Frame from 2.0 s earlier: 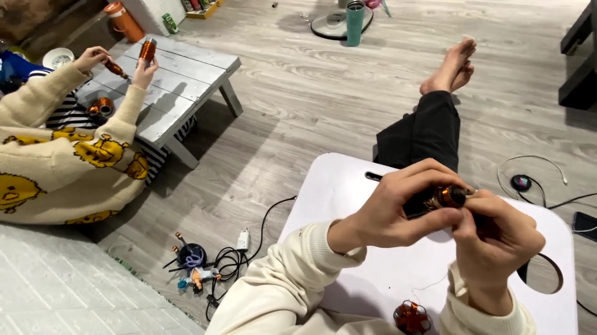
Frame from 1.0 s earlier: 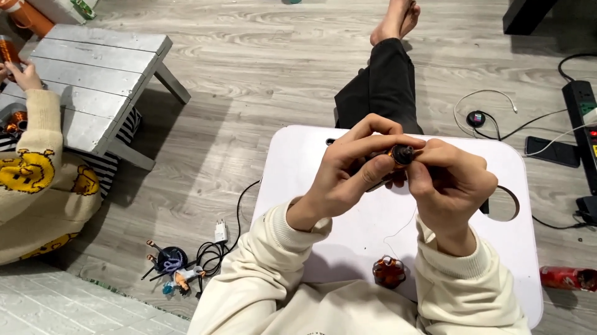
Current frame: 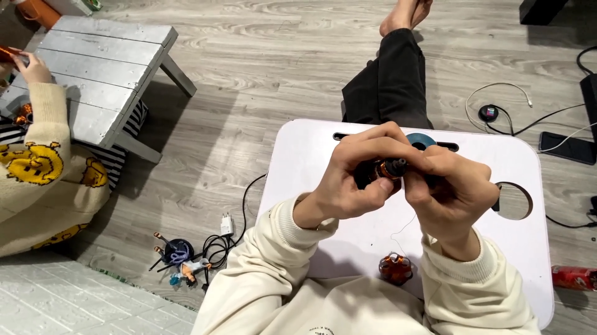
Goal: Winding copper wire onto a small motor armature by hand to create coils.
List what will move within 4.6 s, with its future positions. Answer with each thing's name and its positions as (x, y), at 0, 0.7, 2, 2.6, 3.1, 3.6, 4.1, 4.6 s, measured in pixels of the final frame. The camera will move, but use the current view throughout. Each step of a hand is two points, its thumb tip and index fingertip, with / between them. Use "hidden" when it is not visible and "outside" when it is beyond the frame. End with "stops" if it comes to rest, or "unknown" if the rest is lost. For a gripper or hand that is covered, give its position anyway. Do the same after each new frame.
black motor armature with copper winding: (386, 169) (393, 170) (403, 161) (389, 167) (390, 163) (395, 160) (411, 142) (405, 155)
left hand: (386, 193)/(421, 166) (386, 183)/(433, 160) (392, 165)/(432, 137) (385, 191)/(418, 163) (386, 189)/(421, 161) (395, 178)/(424, 148) (403, 156)/(424, 125) (398, 176)/(423, 141)
right hand: (407, 173)/(411, 165) (410, 178)/(414, 161) (414, 173)/(419, 164) (403, 179)/(409, 175) (403, 177)/(411, 176) (408, 172)/(413, 169) (418, 157)/(421, 157) (416, 173)/(419, 169)

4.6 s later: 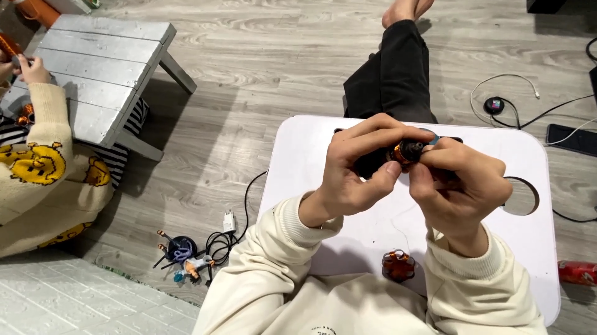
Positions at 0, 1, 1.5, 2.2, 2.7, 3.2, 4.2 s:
black motor armature with copper winding: (403, 152) (398, 160) (397, 159) (399, 159) (412, 152) (407, 157) (403, 165)
left hand: (396, 174)/(421, 137) (391, 180)/(414, 148) (391, 181)/(417, 149) (395, 171)/(426, 150) (401, 159)/(429, 126) (403, 177)/(432, 143) (398, 186)/(429, 158)
right hand: (415, 170)/(418, 166) (413, 171)/(416, 166) (412, 173)/(413, 164) (413, 176)/(416, 168) (422, 169)/(421, 165) (421, 175)/(424, 169) (422, 181)/(427, 171)

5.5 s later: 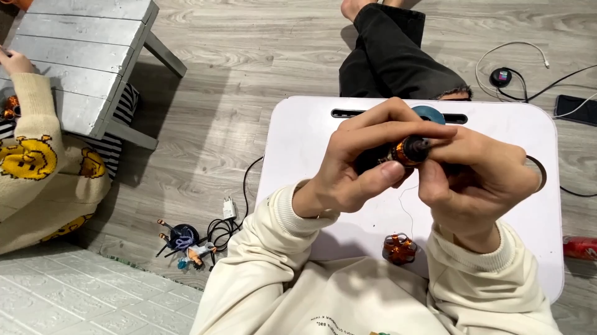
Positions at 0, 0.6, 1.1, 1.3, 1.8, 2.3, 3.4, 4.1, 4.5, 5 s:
black motor armature with copper winding: (406, 151) (396, 151) (399, 145) (405, 141) (405, 140) (398, 148) (394, 151) (390, 157) stops
left hand: (398, 175)/(441, 135) (392, 167)/(429, 142) (401, 163)/(424, 133) (397, 156)/(414, 123) (399, 160)/(430, 122) (392, 174)/(427, 145) (392, 179)/(431, 141) (390, 185)/(428, 150) (395, 180)/(433, 144) (392, 182)/(429, 152)
right hand: (427, 170)/(430, 159) (413, 168)/(415, 152) (415, 156)/(419, 150) (422, 142)/(421, 149) (425, 152)/(426, 147) (418, 160)/(421, 152) (415, 166)/(420, 159) stops

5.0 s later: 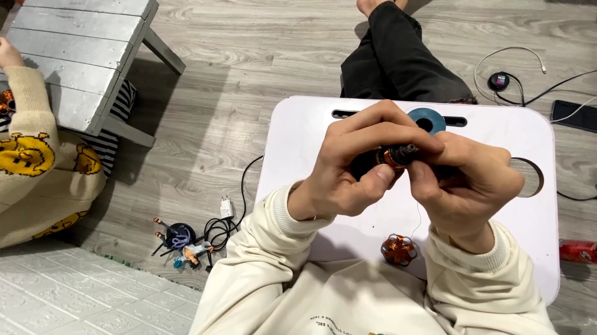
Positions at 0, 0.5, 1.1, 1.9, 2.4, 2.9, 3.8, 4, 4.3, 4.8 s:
black motor armature with copper winding: (392, 156) (390, 155) (414, 134) (421, 130) (423, 135) (409, 145) (422, 133) (416, 138) (395, 150) (406, 150)
left hand: (394, 179)/(431, 148) (391, 185)/(432, 144) (407, 155)/(435, 101) (418, 154)/(439, 98) (410, 151)/(445, 111) (403, 163)/(439, 132) (413, 145)/(439, 111) (411, 161)/(444, 113) (394, 176)/(423, 146) (408, 177)/(440, 121)
right hand: (413, 165)/(420, 154) (409, 167)/(417, 151) (428, 143)/(431, 143) (431, 148)/(435, 148) (429, 153)/(435, 149) (423, 159)/(430, 154) (433, 147)/(438, 142) (429, 152)/(433, 149) (416, 159)/(421, 148) (422, 162)/(430, 151)

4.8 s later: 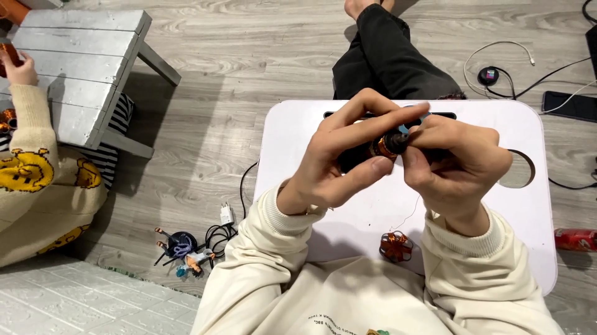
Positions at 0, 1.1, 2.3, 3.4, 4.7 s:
black motor armature with copper winding: (387, 144) (378, 143) (397, 132) (403, 134) (380, 156)
round stator with copper wire coils: (396, 247) (396, 247) (392, 231) (400, 205) (393, 205)
left hand: (389, 169)/(415, 113) (371, 169)/(403, 137) (394, 155)/(409, 109) (395, 148)/(416, 111) (376, 177)/(408, 145)
right hand: (406, 156)/(412, 144) (393, 156)/(400, 152) (411, 142)/(411, 139) (415, 148)/(418, 148) (408, 158)/(411, 151)

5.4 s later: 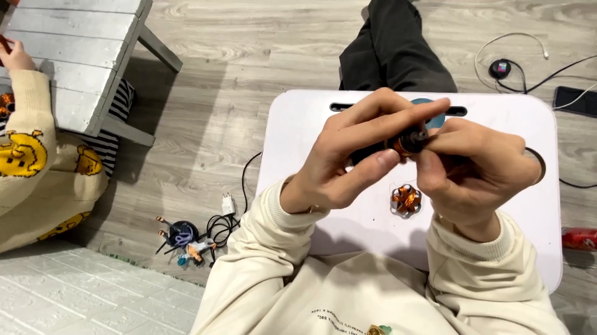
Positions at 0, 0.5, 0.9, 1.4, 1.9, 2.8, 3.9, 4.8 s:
black motor armature with copper winding: (407, 141) (393, 142) (392, 146) (406, 140) (409, 143) (392, 146) (411, 139) (406, 136)
left hand: (394, 162)/(434, 111) (392, 170)/(430, 128) (388, 173)/(426, 137) (400, 163)/(438, 110) (399, 161)/(440, 121) (397, 169)/(425, 134) (391, 147)/(431, 119) (395, 156)/(431, 114)
right hand: (424, 155)/(427, 150) (411, 156)/(416, 144) (407, 162)/(414, 157) (416, 159)/(424, 150) (420, 160)/(425, 145) (405, 161)/(415, 155) (432, 146)/(433, 142) (421, 151)/(424, 139)

